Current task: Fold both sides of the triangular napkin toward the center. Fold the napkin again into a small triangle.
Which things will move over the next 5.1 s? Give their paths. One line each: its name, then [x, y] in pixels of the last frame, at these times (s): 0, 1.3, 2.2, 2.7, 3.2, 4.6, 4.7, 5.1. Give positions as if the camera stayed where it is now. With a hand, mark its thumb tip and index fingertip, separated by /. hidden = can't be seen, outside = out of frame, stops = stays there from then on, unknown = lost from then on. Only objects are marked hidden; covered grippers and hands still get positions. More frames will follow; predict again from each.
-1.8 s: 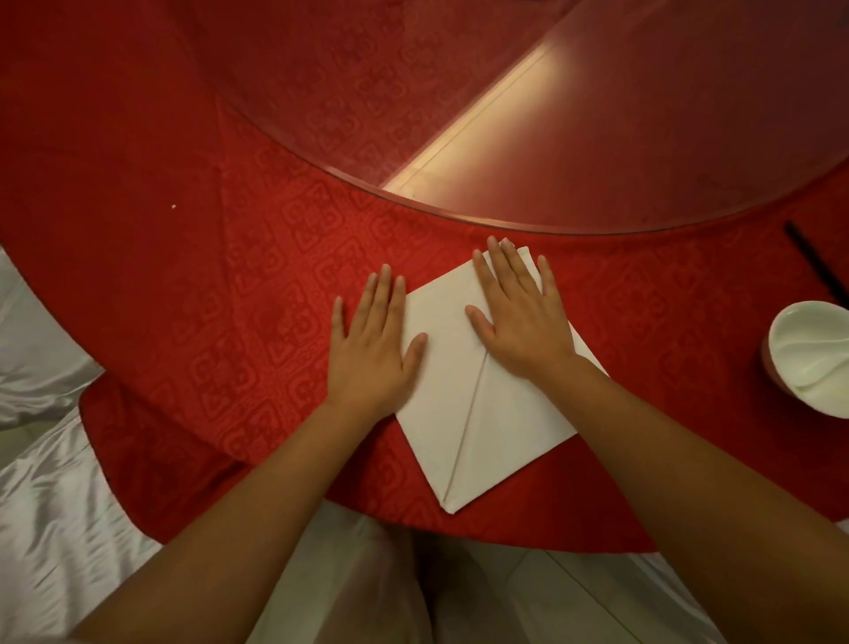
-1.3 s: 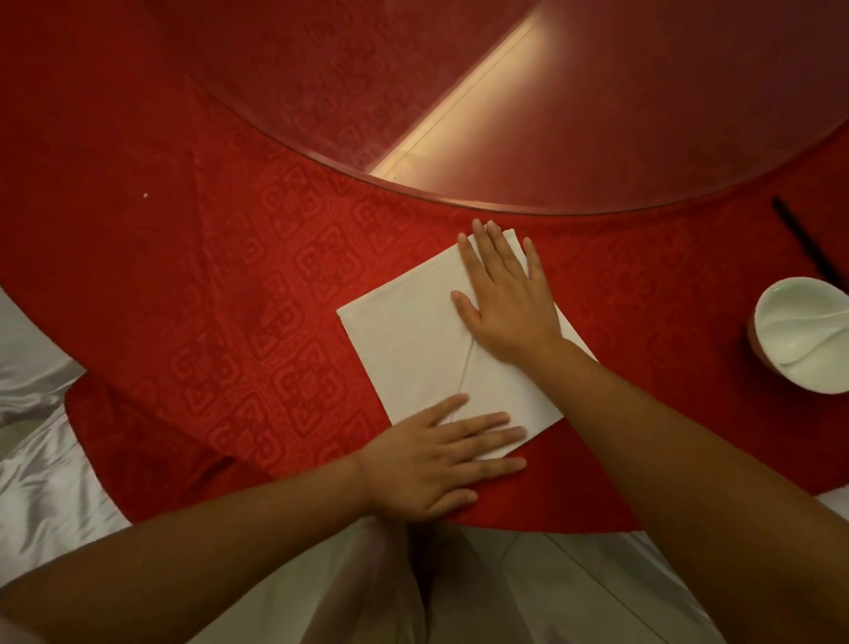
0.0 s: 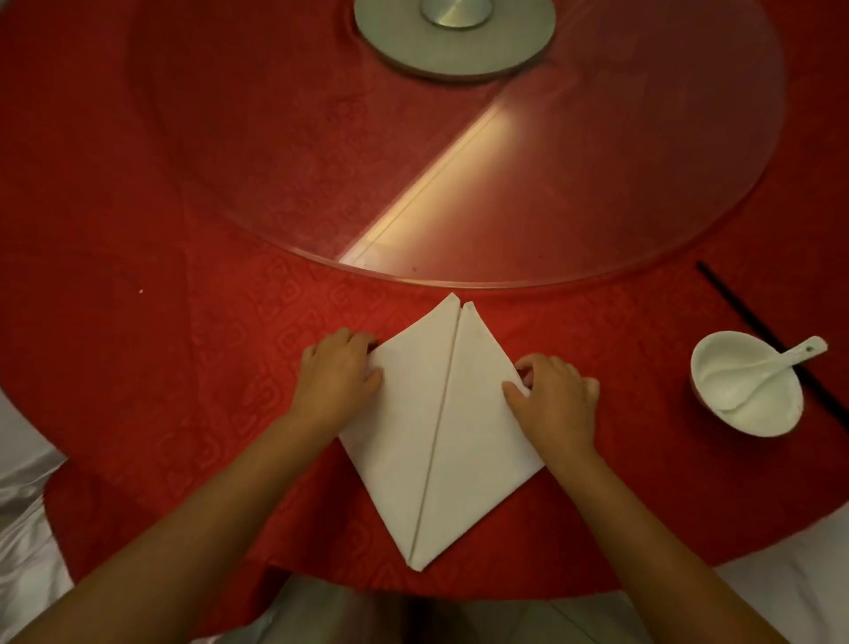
white cloth napkin: [440, 428] [443, 459] [441, 451] [436, 450] [436, 450] [444, 419] [445, 412] [452, 386]
left hand: [375, 368]/[372, 341] [363, 480]/[379, 431] [408, 456]/[416, 394] [441, 499]/[444, 420] [432, 589]/[472, 528] [429, 406]/[428, 408] [430, 383]/[432, 382] [426, 337]/[436, 327]
right hand: [510, 378]/[518, 367] [556, 482]/[559, 426] [463, 314]/[459, 318] [427, 353]/[432, 306] [432, 383]/[432, 326] [461, 400]/[461, 413] [464, 373]/[463, 387] [465, 312]/[470, 335]

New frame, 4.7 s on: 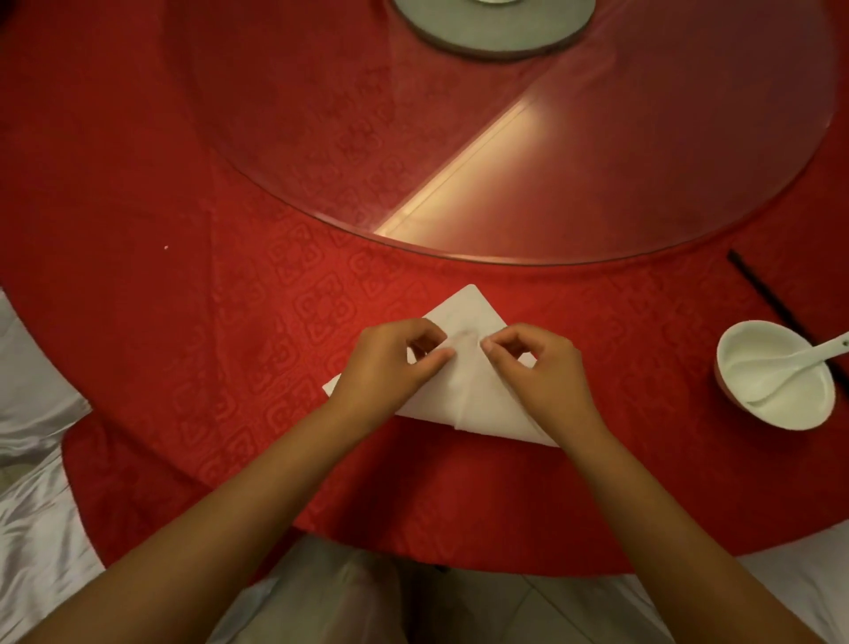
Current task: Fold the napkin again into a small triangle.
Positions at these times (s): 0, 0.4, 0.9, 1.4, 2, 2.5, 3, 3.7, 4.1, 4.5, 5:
white cloth napkin: [462, 377] [469, 358] [469, 347] [463, 358] [471, 355] [465, 362] [462, 337] [393, 337] [406, 346] [409, 353] [408, 357]
left hand: [447, 349]/[450, 349] [445, 308]/[455, 298] [434, 324]/[432, 268] [450, 381]/[452, 334] [428, 364]/[419, 307] [519, 372]/[510, 309] [429, 309]/[427, 276] [330, 365]/[348, 339] [389, 375]/[393, 321] [398, 390]/[395, 341] [365, 426]/[367, 367]
right hand: [482, 341]/[480, 354] [485, 285]/[490, 308] [514, 286]/[515, 258] [470, 372]/[480, 330] [527, 385]/[550, 341] [548, 407]/[568, 402] [516, 362]/[525, 348] [419, 336]/[429, 297] [414, 326]/[421, 282] [410, 335]/[415, 286] [423, 331]/[439, 280]

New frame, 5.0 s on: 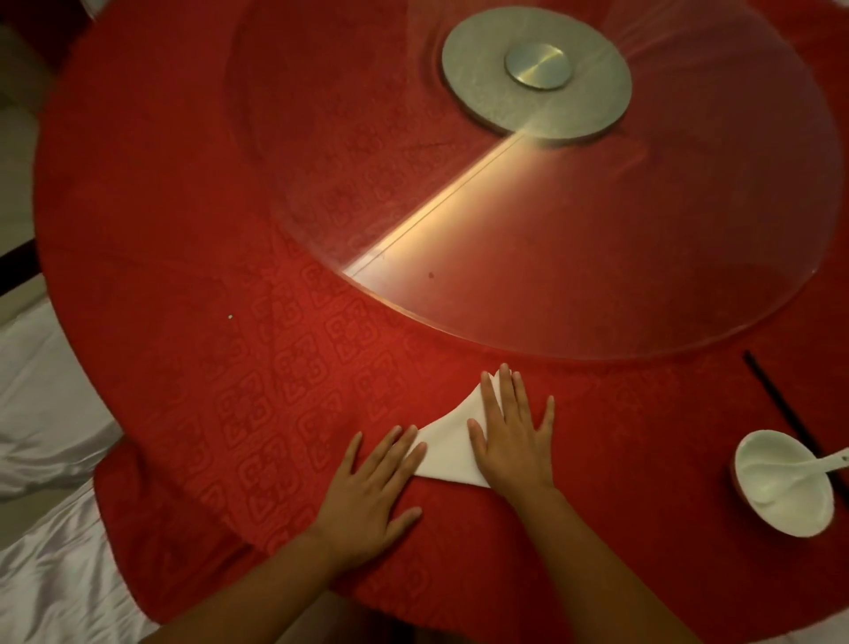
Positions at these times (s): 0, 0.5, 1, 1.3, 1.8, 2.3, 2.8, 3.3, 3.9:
white cloth napkin: [459, 444] [468, 440] [470, 447] [495, 458] [543, 506] [640, 556] [706, 534] [681, 510] [684, 509]
left hand: [419, 509]/[418, 447] [424, 500]/[422, 436] [403, 446]/[384, 413] [429, 461]/[435, 455] [495, 502]/[492, 445] [586, 506]/[614, 494] [666, 492]/[679, 485] [640, 478]/[642, 467] [661, 531]/[703, 484]
right hand: [471, 416]/[489, 370] [494, 431]/[503, 425] [493, 451]/[499, 439] [515, 474]/[528, 464] [638, 590]/[643, 530] [754, 632]/[760, 592] [789, 615]/[785, 595] [749, 567]/[749, 560] [677, 605]/[694, 561]

